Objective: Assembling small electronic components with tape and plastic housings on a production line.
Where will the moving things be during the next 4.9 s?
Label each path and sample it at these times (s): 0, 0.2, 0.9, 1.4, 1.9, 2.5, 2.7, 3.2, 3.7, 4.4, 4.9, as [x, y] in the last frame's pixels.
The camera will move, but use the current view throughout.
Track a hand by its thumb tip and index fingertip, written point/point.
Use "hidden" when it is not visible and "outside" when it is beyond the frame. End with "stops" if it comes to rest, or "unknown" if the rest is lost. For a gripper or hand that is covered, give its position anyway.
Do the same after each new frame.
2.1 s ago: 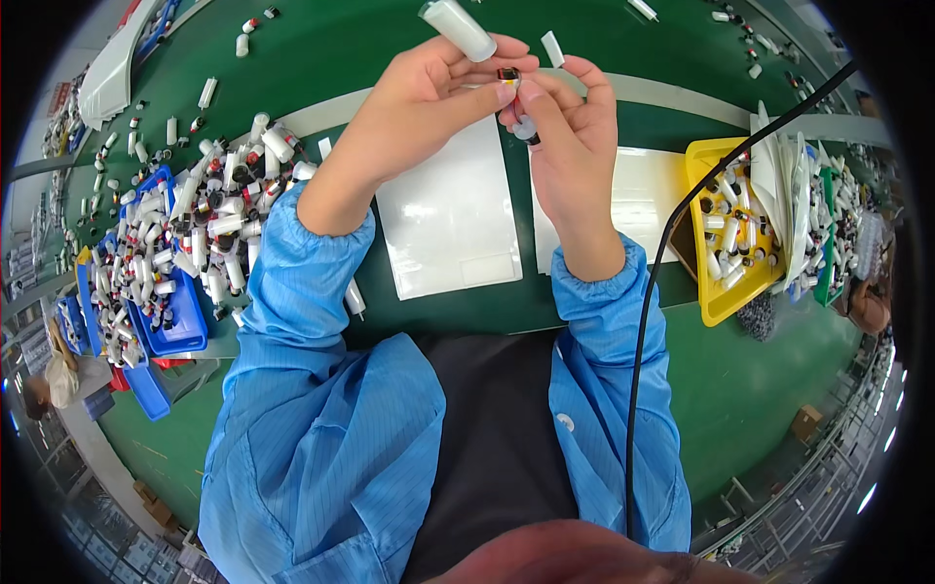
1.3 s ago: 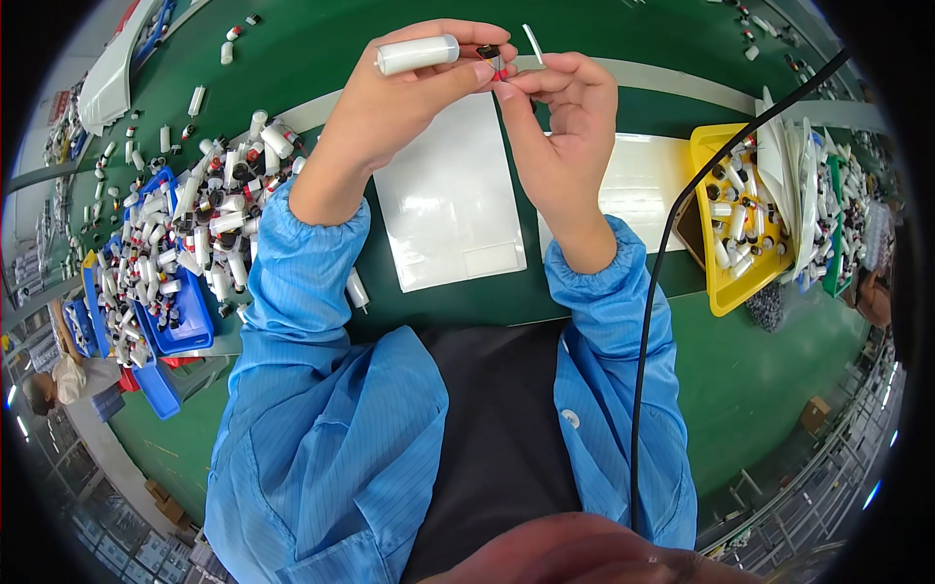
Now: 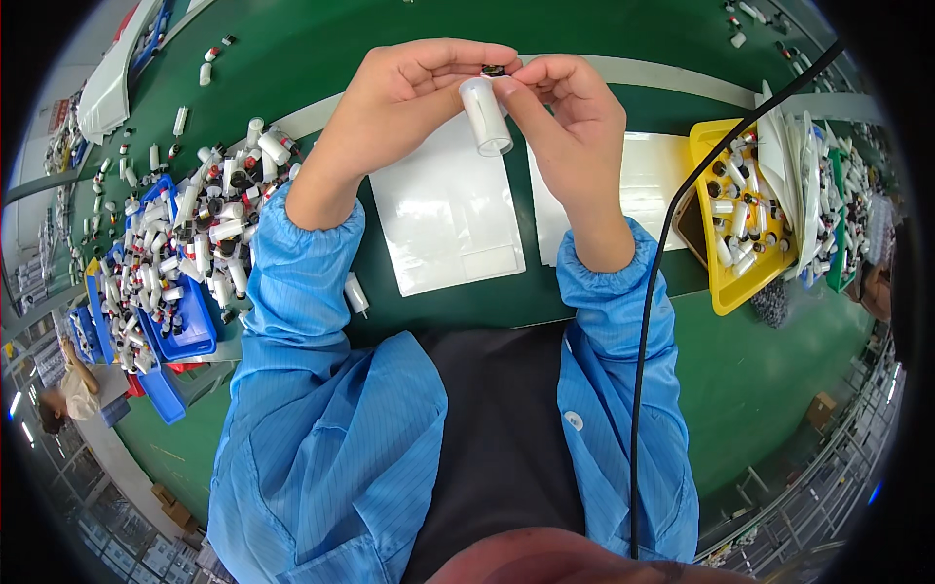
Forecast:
white cylindrical wired component: [485, 115] [488, 124] [264, 66] hidden hidden hidden hidden hidden hidden hidden hidden
white cylindrical wired component: hidden hidden outside outside outside [452, 12] [446, 14] [418, 29] [441, 43] [417, 90] [178, 95]
white tape strip: hidden hidden hidden hidden [517, 28] [532, 34] [528, 37] [530, 54] [491, 82] [492, 90] hidden
left hand: [480, 86]/[502, 54] [480, 83]/[507, 44] [245, 56]/[236, 35] outside [354, 16]/outside [480, 68]/[513, 44] [488, 85]/[502, 42] [472, 64]/[490, 34] [479, 80]/[501, 53] [490, 82]/[509, 42] [213, 64]/[198, 50]
right hand: [503, 88]/[513, 73] [511, 84]/[540, 50] [484, 277]/[478, 272] [487, 299]/[488, 281] [483, 108]/[528, 50] [516, 90]/[536, 48] [510, 90]/[536, 52] [539, 77]/[555, 60] [512, 82]/[512, 71] [515, 68]/[513, 65] [496, 280]/[482, 266]

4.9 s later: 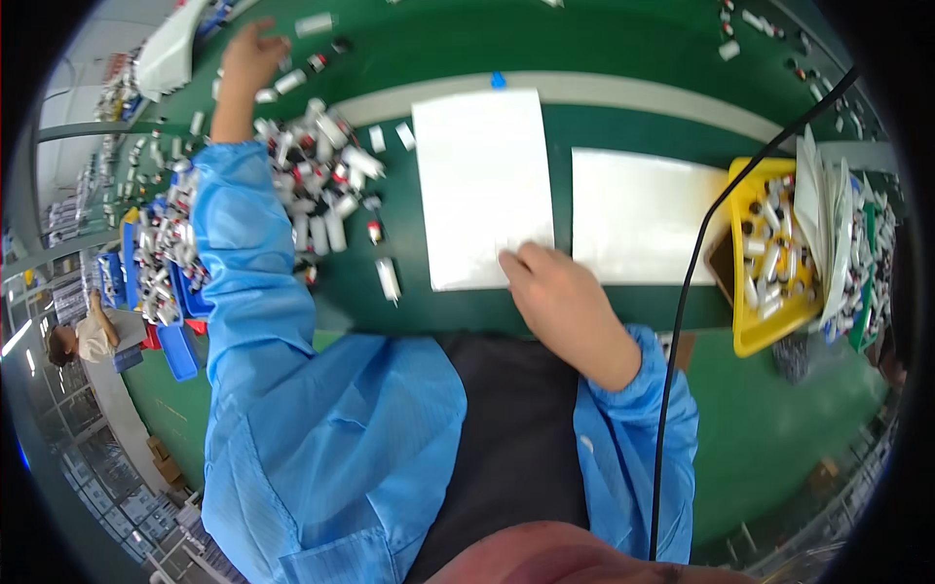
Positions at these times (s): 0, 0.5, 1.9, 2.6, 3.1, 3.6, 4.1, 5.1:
white cylindrical wired component: hidden outside [514, 24] [540, 61] [535, 70] [498, 118] [282, 19] [282, 19]
white tape strip: hidden hidden [585, 70] [548, 101] [559, 93] [563, 102] hidden hidden
left hand: [284, 40]/[270, 24] [404, 2]/outside [542, 83]/[554, 40] [533, 104]/[565, 65] [546, 105]/[568, 77] [540, 109]/[560, 85] [351, 34]/[343, 13] outside
right hand: [528, 285]/[517, 269] [525, 280]/[529, 270] [569, 113]/[595, 89] [562, 106]/[566, 95] [561, 101]/[569, 94] [584, 99]/[574, 75] [532, 287]/[526, 266] [538, 289]/[541, 282]

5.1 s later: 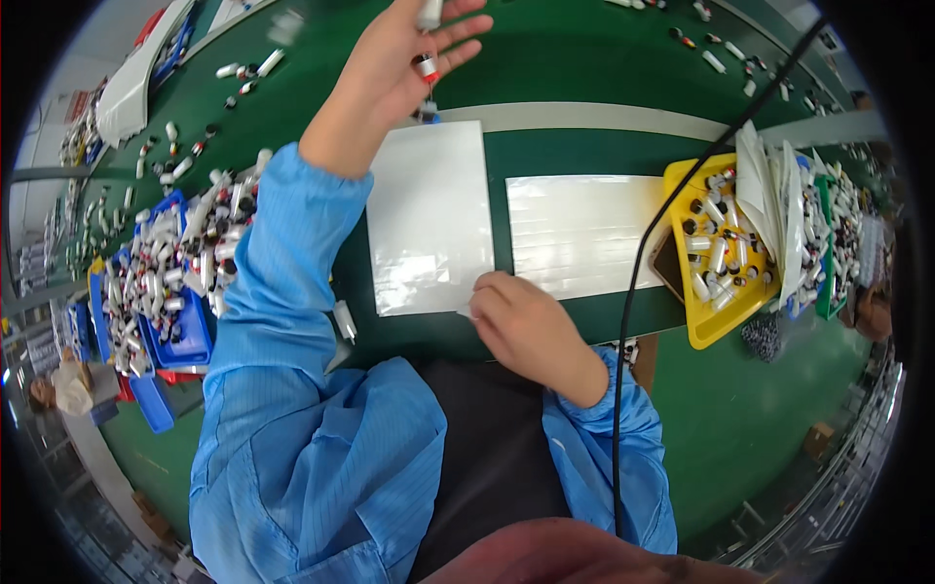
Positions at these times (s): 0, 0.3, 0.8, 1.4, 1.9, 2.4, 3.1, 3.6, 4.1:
white cylindrical wired component: [431, 12] [384, 72] [445, 69] [412, 68] [438, 82] [424, 119] [301, 94] hidden hidden
white cylindrical wired component: hidden hidden hidden hidden hidden hidden hidden outside [349, 47]
white tape strip: [466, 311] [480, 163] [524, 80] [512, 100] [467, 128] [473, 129] hidden hidden hidden
left hand: outside [353, 60]/[395, 59] [458, 120]/[485, 90] [448, 109]/[463, 72] [459, 131]/[479, 96] [460, 131]/[477, 94] [272, 101]/[265, 77] [431, 8]/outside [316, 30]/[362, 32]
right hand: [484, 317]/[486, 309] [471, 220]/[489, 182] [494, 133]/[526, 97] [502, 131]/[525, 107] [484, 131]/[485, 123] [482, 131]/[488, 120] [495, 304]/[485, 289] [494, 319]/[493, 304] [465, 199]/[511, 146]

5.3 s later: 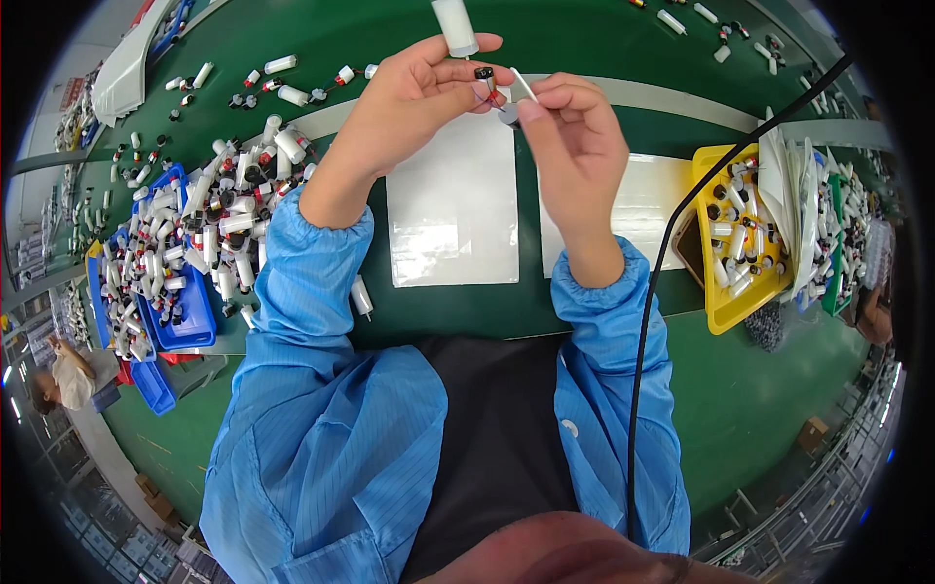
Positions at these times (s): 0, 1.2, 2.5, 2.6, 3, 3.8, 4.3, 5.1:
white cylindrical wired component: [454, 25] [462, 59] [230, 37] [230, 37] [230, 37] [230, 37] hidden hidden
stack of white tape sheets: [453, 200] [453, 200] [484, 124] [481, 126] [480, 163] [495, 213] [478, 242] [478, 242]
white tape strip: [523, 85] [500, 109] hidden hidden hidden hidden hidden hidden
left hand: [481, 91]/[493, 41] [491, 112]/[518, 69] [414, 75]/[446, 34] [408, 65]/[444, 29] [451, 86]/[448, 70] [439, 141]/[427, 130] [389, 132]/[390, 94] outside
right hand: [523, 110]/[541, 95] [517, 113]/[535, 79] [501, 132]/[576, 41] [556, 102]/[654, 32] [528, 96]/[531, 86] [507, 143]/[518, 110] [449, 155]/[443, 136] [424, 175]/[436, 145]

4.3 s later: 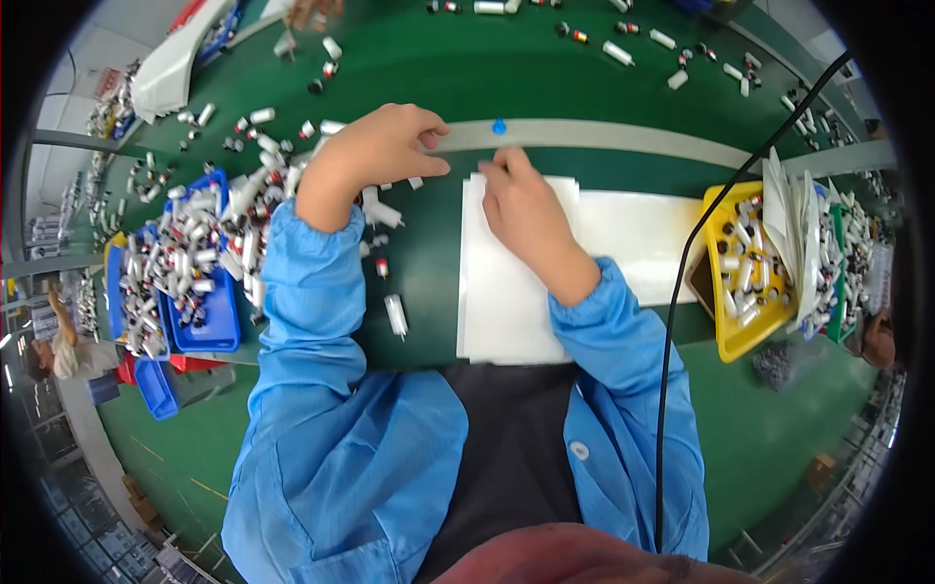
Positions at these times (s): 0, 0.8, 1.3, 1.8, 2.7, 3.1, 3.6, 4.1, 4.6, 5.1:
white cylindrical wired component: hidden hidden [388, 60] [472, 93] [489, 110] [490, 117] [478, 112] [481, 113] [411, 56] [411, 56]
white cylindrical wired component: hidden hidden hidden hidden hidden hidden hidden hidden [526, 43] [491, 83]
white tape strip: hidden hidden [518, 198] [538, 119] [536, 130] [525, 136] [532, 137] hidden hidden hidden
white tape strip: hidden [476, 188] [500, 144] [580, 99] [581, 87] [560, 93] [571, 86] [609, 85] [603, 103] [545, 106]
left hand: [441, 164]/[441, 129] outside [365, 36]/[393, 23] [450, 78]/[487, 71] [519, 128]/[532, 98] [520, 142]/[534, 106] [519, 137]/[535, 104] [437, 97]/[444, 66] [512, 41]/[518, 20] [485, 50]/[524, 79]
right hand: [493, 191]/[489, 173] [471, 206]/[484, 179] [504, 166]/[512, 143] [506, 174]/[577, 111] [549, 134]/[577, 96] [530, 140]/[570, 100] [525, 145]/[582, 99] [565, 127]/[597, 100] [603, 122]/[607, 118] [512, 158]/[562, 116]

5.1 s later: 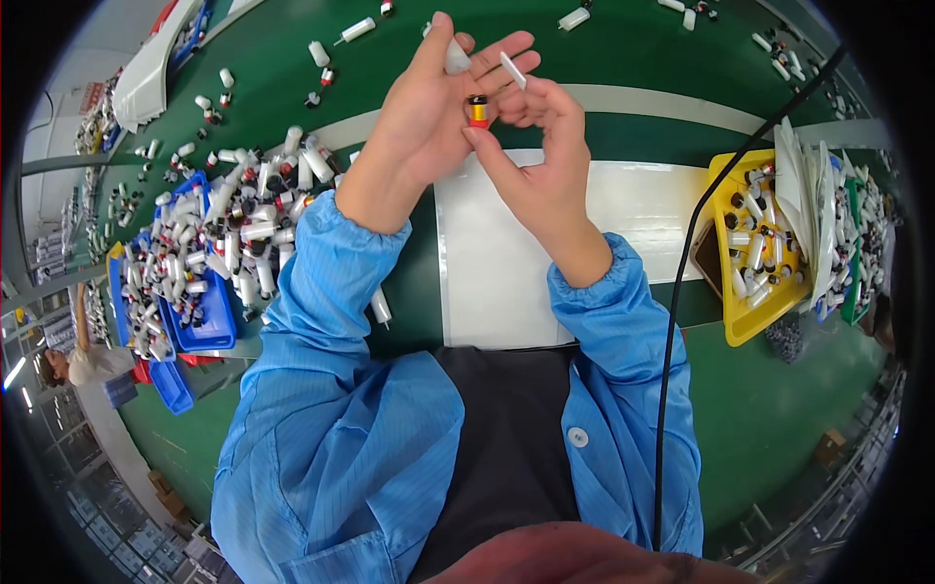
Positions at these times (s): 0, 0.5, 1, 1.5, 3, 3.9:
white cylindrical wired component: [449, 51] [468, 31] [465, 41] [471, 56] [294, 57] [294, 57]
white cylindrical wired component: hidden hidden hidden hidden [499, 16] [470, 48]
white tape strip: [513, 69] [569, 58] [547, 81] [522, 85] hidden hidden
left hand: [437, 16]/[485, 42] [503, 83]/[524, 55] [496, 74]/[511, 48] [509, 90]/[524, 62] [503, 26]/[482, 11] [472, 50]/[528, 49]
right hand: [482, 130]/[532, 79] [527, 106]/[572, 73] [560, 92]/[558, 78] [537, 90]/[533, 86] [484, 176]/[480, 167] [514, 119]/[556, 77]

